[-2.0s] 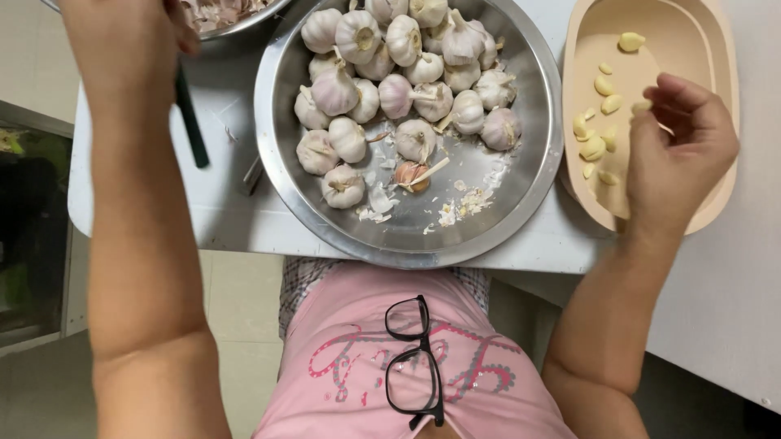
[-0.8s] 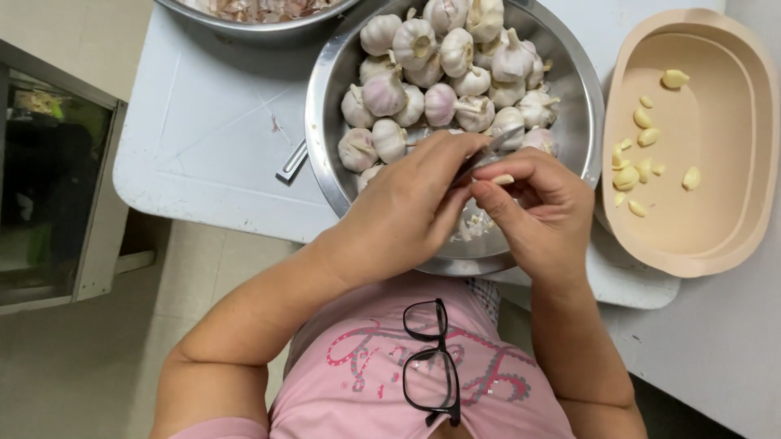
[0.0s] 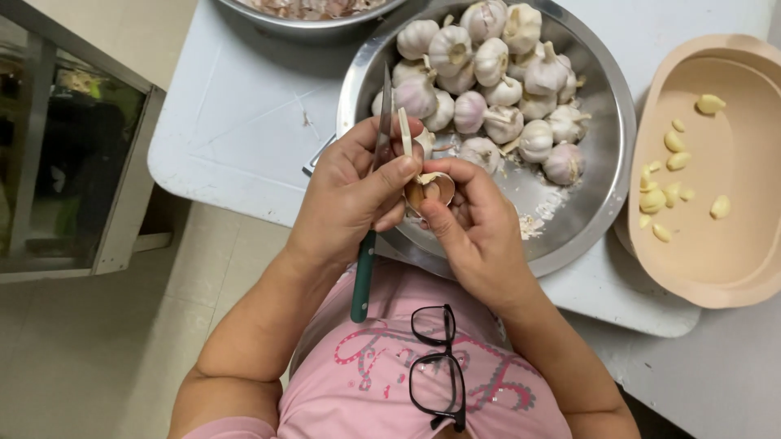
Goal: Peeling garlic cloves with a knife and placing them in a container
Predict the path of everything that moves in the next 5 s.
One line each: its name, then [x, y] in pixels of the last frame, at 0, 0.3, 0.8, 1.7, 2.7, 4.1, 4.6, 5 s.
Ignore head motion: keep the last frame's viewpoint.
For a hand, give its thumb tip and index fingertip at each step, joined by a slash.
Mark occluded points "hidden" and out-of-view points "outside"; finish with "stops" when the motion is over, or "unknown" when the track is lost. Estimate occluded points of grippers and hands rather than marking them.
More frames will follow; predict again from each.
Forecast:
green-handled knife: [375, 189] [266, 123] [349, 144] [510, 186] [512, 190] [440, 189] [490, 155] [526, 188]
large garlic clove: [441, 188] [446, 193] [502, 160] [542, 166] [541, 159] [537, 156] [539, 162] [552, 165]
brown unpeeled garlic clove: [415, 195] [427, 194] [494, 176] [538, 178] hidden [478, 180] hidden hidden
dry garlic stem: [405, 134] [286, 65] [287, 94] [287, 130] stops
left hand: [417, 159]/[421, 131] [297, 97]/[288, 65] [288, 112]/[280, 80] [497, 202]/[545, 147] [504, 200]/[523, 142] [480, 130]/[500, 134] [504, 136]/[536, 108] [530, 201]/[565, 146]
right hand: [427, 202]/[427, 169] [435, 207]/[439, 178] [514, 176]/[524, 140] [563, 176]/[542, 147] [548, 169]/[532, 145] [537, 159]/[531, 125] [552, 162]/[540, 140] [568, 175]/[552, 143]

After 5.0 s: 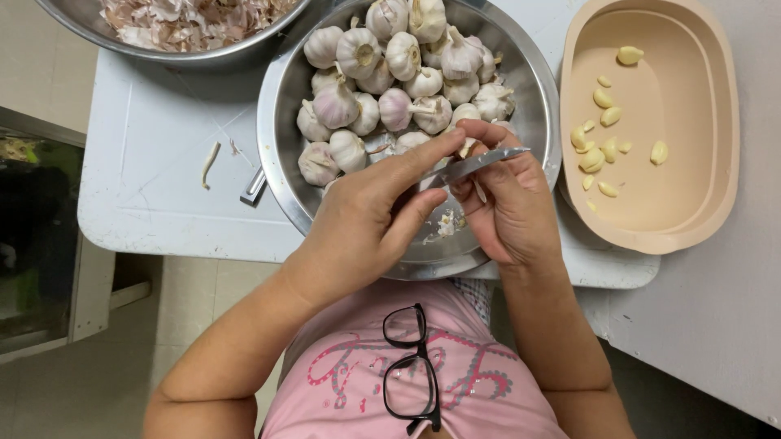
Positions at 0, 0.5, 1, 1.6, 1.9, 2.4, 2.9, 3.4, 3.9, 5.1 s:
large garlic clove: [467, 150] [469, 156] [463, 153] [466, 155] [463, 153] [455, 150] [475, 158] [457, 155] [451, 153] [455, 165]
left hand: [441, 194]/[458, 134] [439, 199]/[455, 153] [436, 196]/[451, 150] [429, 202]/[449, 154] [433, 196]/[446, 154] [442, 191]/[450, 159] [441, 204]/[459, 163] [442, 189]/[449, 157] [436, 179]/[446, 158] [425, 181]/[444, 158]
right hand: [481, 159]/[466, 128] [473, 163]/[456, 136] [465, 162]/[453, 134] [464, 168]/[451, 137] [458, 166]/[449, 138] [458, 167]/[460, 137] [473, 165]/[463, 139] [467, 162]/[462, 139] [470, 160]/[456, 135] [467, 166]/[460, 141]

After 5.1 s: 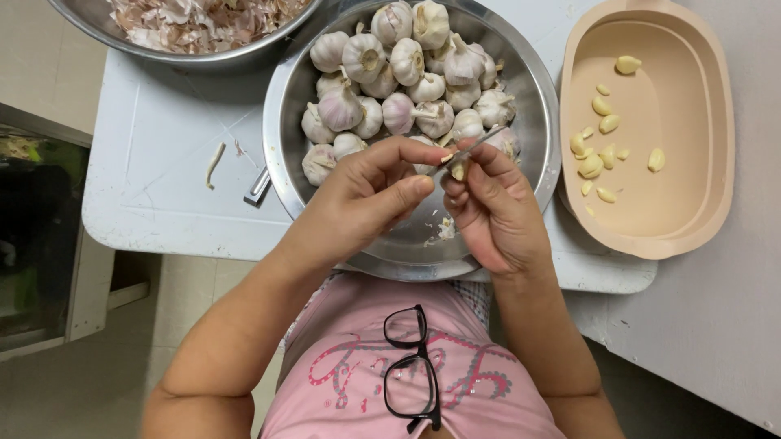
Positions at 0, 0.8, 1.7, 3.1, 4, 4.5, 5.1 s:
green-handled knife: [432, 173] [397, 123] hidden [444, 182] [429, 171] [425, 187] [416, 182]
large garlic clove: [458, 168] [456, 179] [450, 149] [472, 145] [460, 158] [462, 154] [455, 161]
left hand: [430, 183]/[448, 160] [406, 130]/[415, 102] outside/[205, 29] [435, 196]/[457, 145] [422, 185]/[451, 141] [425, 202]/[447, 147] [418, 197]/[445, 152]
right hand: [470, 169]/[463, 145] [463, 190]/[450, 147] [467, 158]/[469, 139] [462, 174]/[474, 142] stops

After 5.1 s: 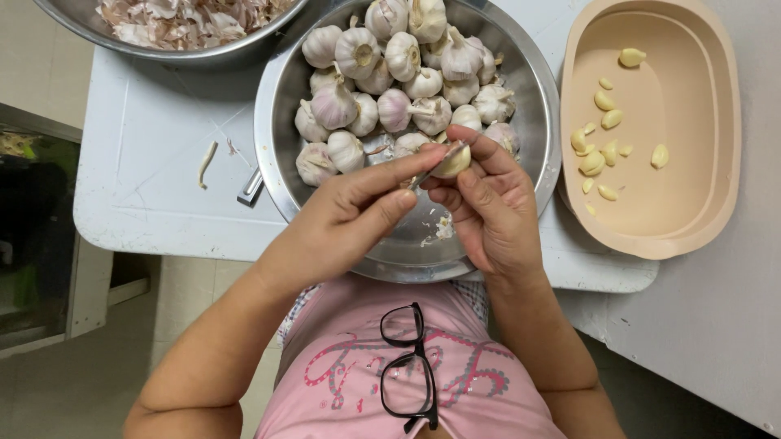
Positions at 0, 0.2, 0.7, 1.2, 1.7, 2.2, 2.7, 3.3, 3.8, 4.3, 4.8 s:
green-handled knife: [411, 185] [409, 193] [425, 178] [400, 196] [409, 189] [407, 187] [408, 194] [417, 207] [421, 196] [389, 198] [296, 182]
left hand: [413, 200]/[441, 153] [415, 205]/[438, 146] [413, 201]/[442, 157] [401, 194]/[427, 157] [410, 199]/[438, 153] [410, 199]/[430, 163] [408, 209]/[432, 169] [419, 221]/[443, 171] [416, 211]/[443, 165] [396, 195]/[417, 145] [374, 174]/[388, 114]
right hand: [462, 176]/[453, 132] [464, 177]/[456, 132] [462, 177]/[460, 135] [462, 168]/[460, 126] [464, 164]/[462, 126] [467, 163]/[469, 123] [466, 177]/[469, 130] [449, 188]/[458, 156] [450, 182]/[463, 152] [454, 179]/[463, 146] [466, 173]/[468, 139]

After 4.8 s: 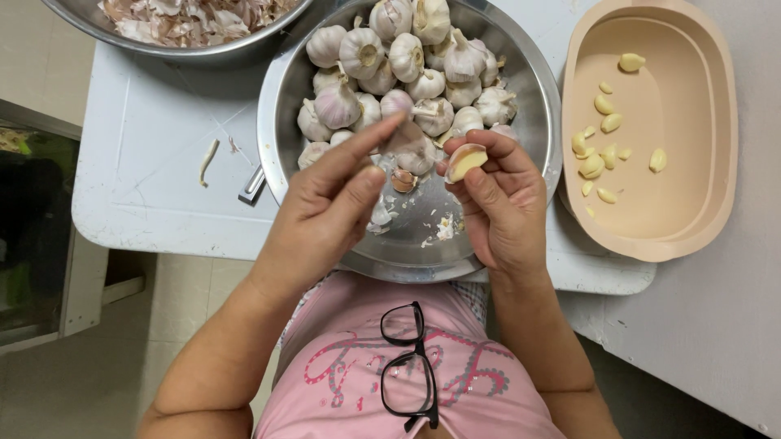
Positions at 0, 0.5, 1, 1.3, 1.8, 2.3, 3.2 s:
green-handled knife: [301, 179] [198, 160] [339, 182] [422, 194] [439, 192] [413, 182] [425, 191]
left hand: [380, 171]/[394, 112] outside/[170, 25] [258, 18]/outside [437, 206]/[458, 148] [436, 204]/[461, 153] [415, 190]/[441, 150] [428, 203]/[452, 156]
right hand: [470, 173]/[472, 138] [478, 167]/[481, 135] [465, 171]/[473, 137] [458, 179]/[473, 148] [461, 176]/[476, 155] [472, 177]/[482, 147] [480, 179]/[491, 149]

